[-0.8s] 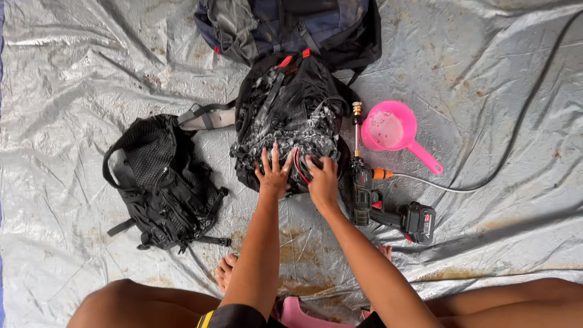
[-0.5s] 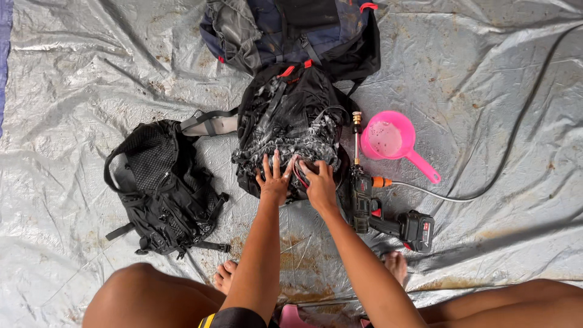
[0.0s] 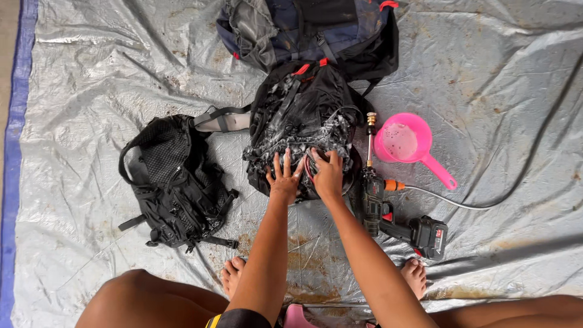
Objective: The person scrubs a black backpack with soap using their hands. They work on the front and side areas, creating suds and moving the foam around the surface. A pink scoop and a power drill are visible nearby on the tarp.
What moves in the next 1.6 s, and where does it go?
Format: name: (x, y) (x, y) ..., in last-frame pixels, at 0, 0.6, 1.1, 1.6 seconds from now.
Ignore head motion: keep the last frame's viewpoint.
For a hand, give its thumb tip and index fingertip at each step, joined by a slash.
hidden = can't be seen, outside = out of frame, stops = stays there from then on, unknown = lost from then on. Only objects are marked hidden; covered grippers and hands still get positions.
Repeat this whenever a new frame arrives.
right hand: (319, 166)/(312, 150) (313, 170)/(307, 158) (320, 177)/(313, 165) (318, 184)/(312, 172)

